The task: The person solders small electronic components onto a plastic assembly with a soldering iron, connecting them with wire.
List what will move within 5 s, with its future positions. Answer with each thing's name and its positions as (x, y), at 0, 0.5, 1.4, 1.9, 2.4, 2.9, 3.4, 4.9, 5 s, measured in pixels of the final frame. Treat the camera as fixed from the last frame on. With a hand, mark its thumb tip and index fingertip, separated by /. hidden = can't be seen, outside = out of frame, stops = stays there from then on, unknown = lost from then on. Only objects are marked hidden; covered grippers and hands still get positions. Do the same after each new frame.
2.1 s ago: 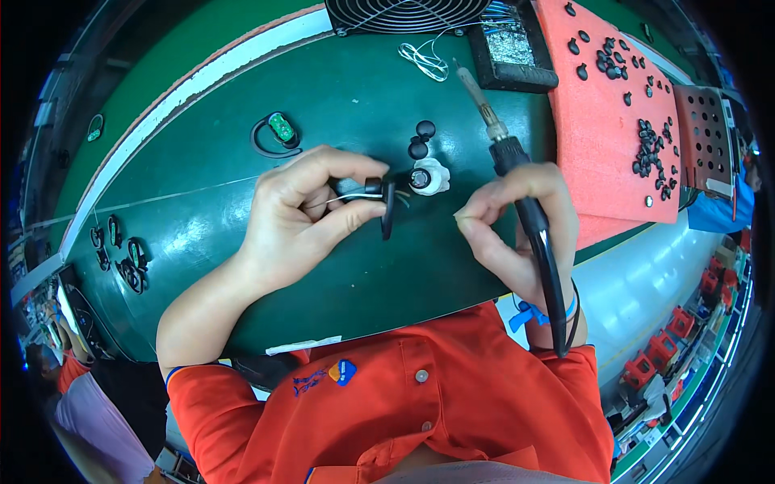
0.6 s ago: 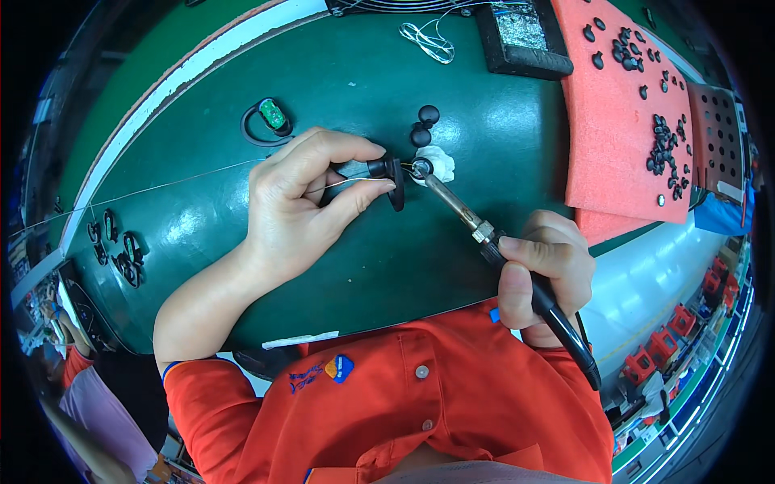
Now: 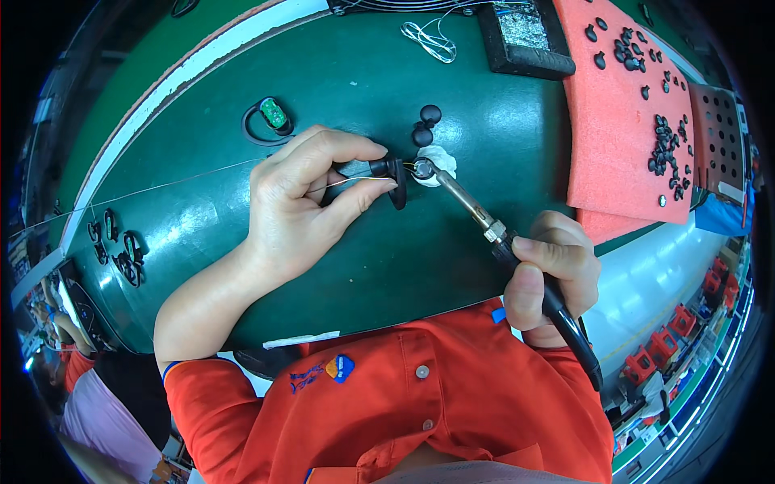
soldering iron with black handle: (511, 254) (504, 265) (502, 265) (501, 265) (541, 221) (480, 119) (522, 163) (510, 120) (498, 115)
thin silver solder wire: (242, 163) (245, 165) (244, 165) (244, 166) (243, 166) (239, 165) (247, 163) (140, 120) (161, 125)
black ear-hook earphone body: (381, 172) (389, 179) (392, 179) (392, 179) (392, 180) (383, 180) (388, 179) (156, 34) (156, 34)
small round black speaker: (423, 137) (423, 137) (423, 137) (423, 137) (423, 137) (423, 137) (423, 137) (445, 170) (435, 170)
left hand: (379, 188)/(374, 154) (383, 189)/(380, 163) (382, 185)/(382, 164) (382, 184)/(383, 166) (381, 185)/(383, 164) (378, 184)/(385, 150) (376, 183)/(384, 150) (236, 49)/(227, 38) (278, 82)/(268, 65)

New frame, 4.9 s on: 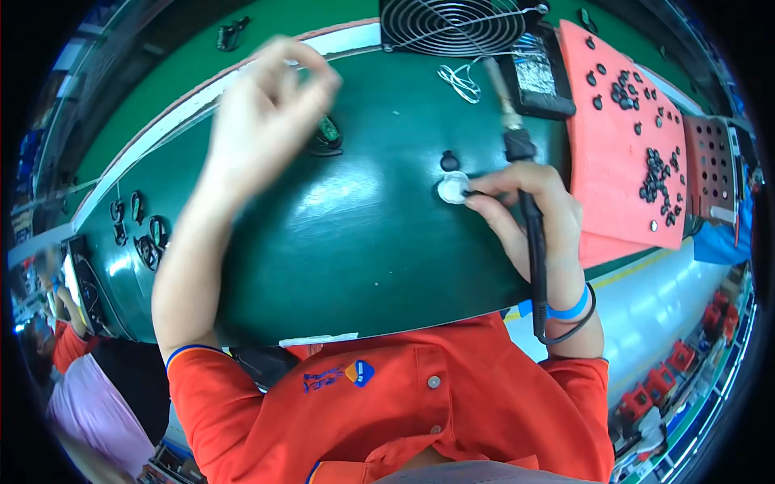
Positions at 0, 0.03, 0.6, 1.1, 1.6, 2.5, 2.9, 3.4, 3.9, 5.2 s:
soldering iron with black handle: (521, 155) (512, 150) (508, 156) (511, 266) (509, 268) (524, 259) (533, 240) (498, 184) (494, 185) (509, 269)
thin silver solder wire: (200, 111) (222, 121) (289, 166) (291, 159) (266, 147) (219, 126) (225, 136) (286, 168) (297, 171) (289, 173)
black ear-hook earphone body: (326, 134) (326, 134) (326, 134) (326, 134) (326, 134) (331, 143) (362, 150) (420, 203) (427, 222) (415, 198)
small round black speaker: (467, 194) (460, 193) (449, 191) stops
left hand: (298, 68)/(290, 56) (333, 104)/(326, 88) (405, 191)/(395, 188) (402, 187)/(400, 183) unknown
right hand: (474, 201)/(495, 179) (469, 199)/(488, 176) (472, 194)/(480, 175) (505, 265)/(520, 257) (504, 268)/(517, 264) (523, 283)/(537, 253) (506, 274)/(524, 236) (439, 235)/(471, 203) (455, 222)/(473, 210) (504, 270)/(518, 263)

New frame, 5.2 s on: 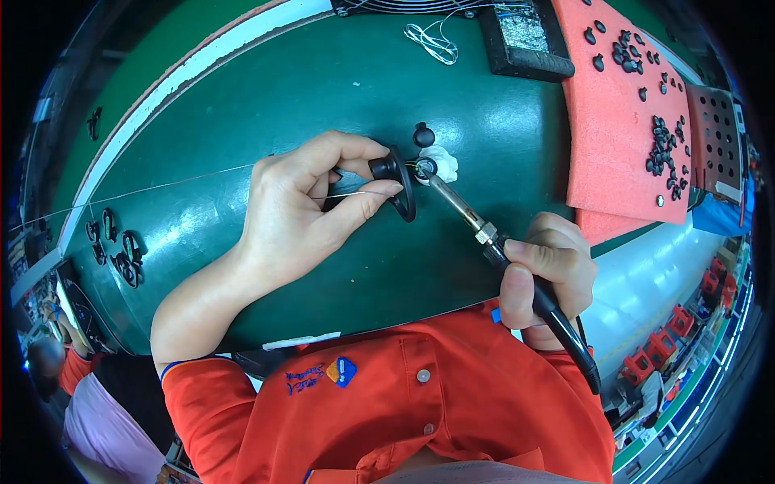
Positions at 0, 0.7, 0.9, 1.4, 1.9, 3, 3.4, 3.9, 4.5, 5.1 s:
soldering iron with black handle: (501, 259) (508, 258) (511, 259) (507, 269) hidden (470, 137) (486, 120) (528, 139) (529, 158) (541, 161)
thin silver solder wire: (240, 167) (240, 166) (240, 166) (244, 167) (244, 168) (247, 165) (250, 163) (114, 147) (113, 92) (134, 73)
black ear-hook earphone body: (387, 177) (387, 176) (387, 175) (388, 184) (388, 184) (387, 183) (357, 201) (163, 54) (84, 88) (84, 88)
black ear-hook earphone body: hidden hidden hidden hidden hidden hidden outside outside outside (178, 0)
small round black speaker: (424, 137) (424, 137) (424, 137) (424, 137) (424, 137) (424, 137) (447, 147) (476, 162) (474, 177) (468, 183)
left hand: (375, 193)/(371, 153) (383, 191)/(372, 157) (381, 193)/(372, 156) (375, 196)/(380, 161) (377, 195)/(380, 159) (380, 195)/(387, 157) (392, 196)/(410, 163) (199, 49)/(194, 35) (184, 4)/outside outside
right hand: (495, 260)/(512, 252) (502, 260)/(517, 250) (505, 263)/(519, 252) (502, 275)/(516, 263) unknown

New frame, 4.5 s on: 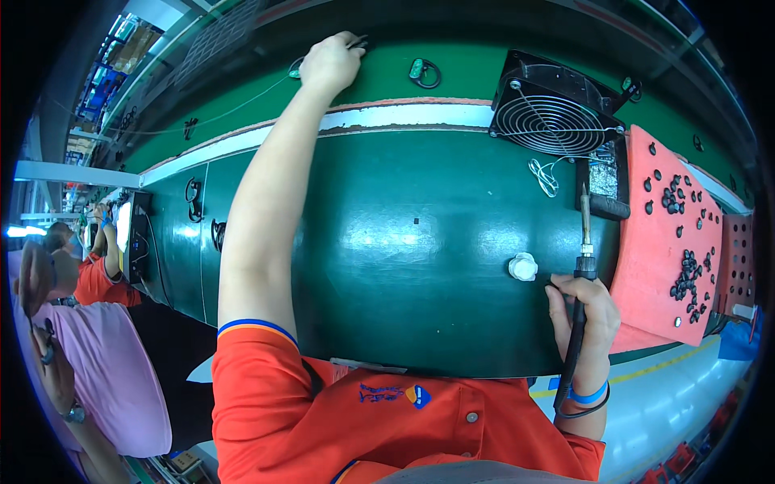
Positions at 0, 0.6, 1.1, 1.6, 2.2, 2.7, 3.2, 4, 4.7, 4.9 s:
soldering iron with black handle: (585, 273) (592, 276) (553, 240) (551, 238) (564, 250) (579, 280) (568, 328) (552, 335) stops
thin silver solder wire: (272, 87) (304, 86) (363, 165) (384, 194) (403, 212) (393, 218) (394, 216) (399, 218) stops
black ear-hook earphone body: (423, 73) (410, 75) (510, 209) (502, 259) (502, 275) (497, 265) stops
small round black speaker: (547, 280) (544, 282) (517, 266) hidden hidden (519, 265) stops
left hand: (358, 49)/(351, 39) (401, 70)/(390, 54) (476, 198)/(487, 172) (492, 261)/(508, 241) (501, 282)/(516, 259) (485, 275)/(492, 254) (482, 270)/(485, 246) stops
right hand: (554, 289)/(568, 285) (550, 292)/(570, 288) (526, 268)/(538, 258) (516, 276)/(543, 253) (533, 279)/(546, 266) (546, 301)/(562, 291) (551, 330)/(573, 320) (549, 332)/(558, 330) stops

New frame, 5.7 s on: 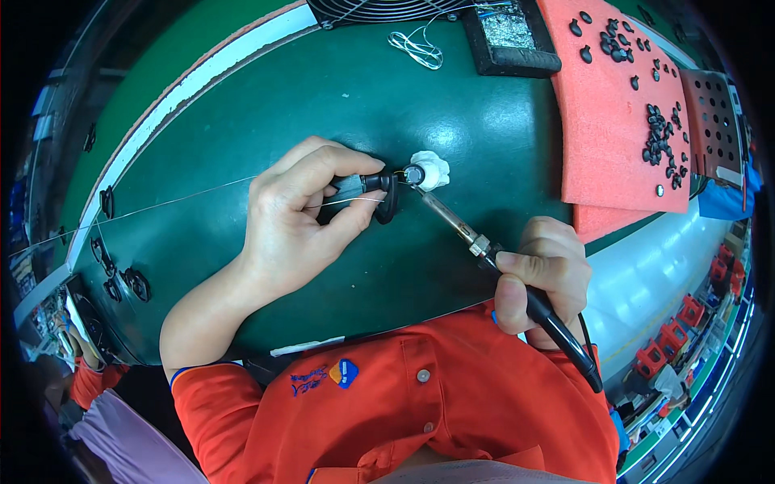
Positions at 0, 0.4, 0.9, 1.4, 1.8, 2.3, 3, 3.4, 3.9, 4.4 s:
soldering iron with black handle: (498, 266) (495, 264) (492, 265) (527, 238) (671, 182) (663, 171) (686, 179) (511, 135) (459, 120) (463, 169)
thin silver solder wire: (242, 179) (240, 180) (239, 180) (228, 184) (258, 181) (122, 167) (77, 260) (106, 233) (215, 165) (230, 182)
black ear-hook earphone body: (375, 188) (374, 186) (376, 186) (397, 183) (375, 200) (139, 83) (101, 112) stops
black ear-hook earphone body: (108, 201) (108, 201) (108, 201) (108, 201) (108, 201) (108, 201) (107, 199) (150, 134) (374, 164) (387, 185)
small round black speaker: hidden hidden hidden hidden hidden hidden hidden (445, 174) (414, 173) hidden
left hand: (369, 199)/(372, 170) (369, 196)/(372, 168) (368, 194)/(371, 169) (360, 195)/(365, 169) (374, 204)/(382, 178) (199, 61)/(193, 53) (108, 200)/(101, 184) (149, 144)/(147, 123) (361, 177)/(369, 138) (376, 191)/(383, 159)
right hand: (493, 270)/(503, 262) (489, 266)/(501, 258) (488, 265)/(501, 259) (494, 260)/(522, 228) (649, 167)/(663, 149) (646, 155)/(658, 137) (656, 163)/(671, 151) (466, 180)/(486, 159) (429, 168)/(437, 145) (420, 201)/(427, 200)

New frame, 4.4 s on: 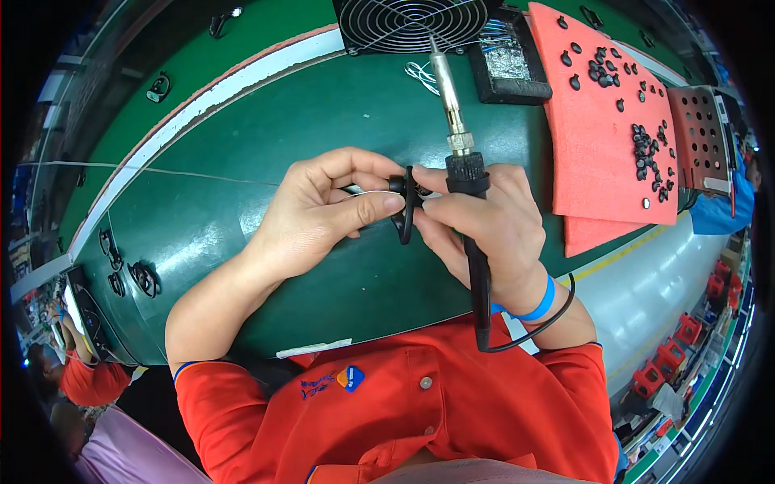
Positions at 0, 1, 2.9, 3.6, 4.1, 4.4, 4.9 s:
soldering iron with black handle: (467, 181) (481, 157) hidden (500, 263) stops
left hand: (392, 200)/(398, 173) (384, 211)/(386, 181) (386, 202)/(384, 181) stops
right hand: (429, 210)/(438, 206) (465, 197)/(462, 192) unknown

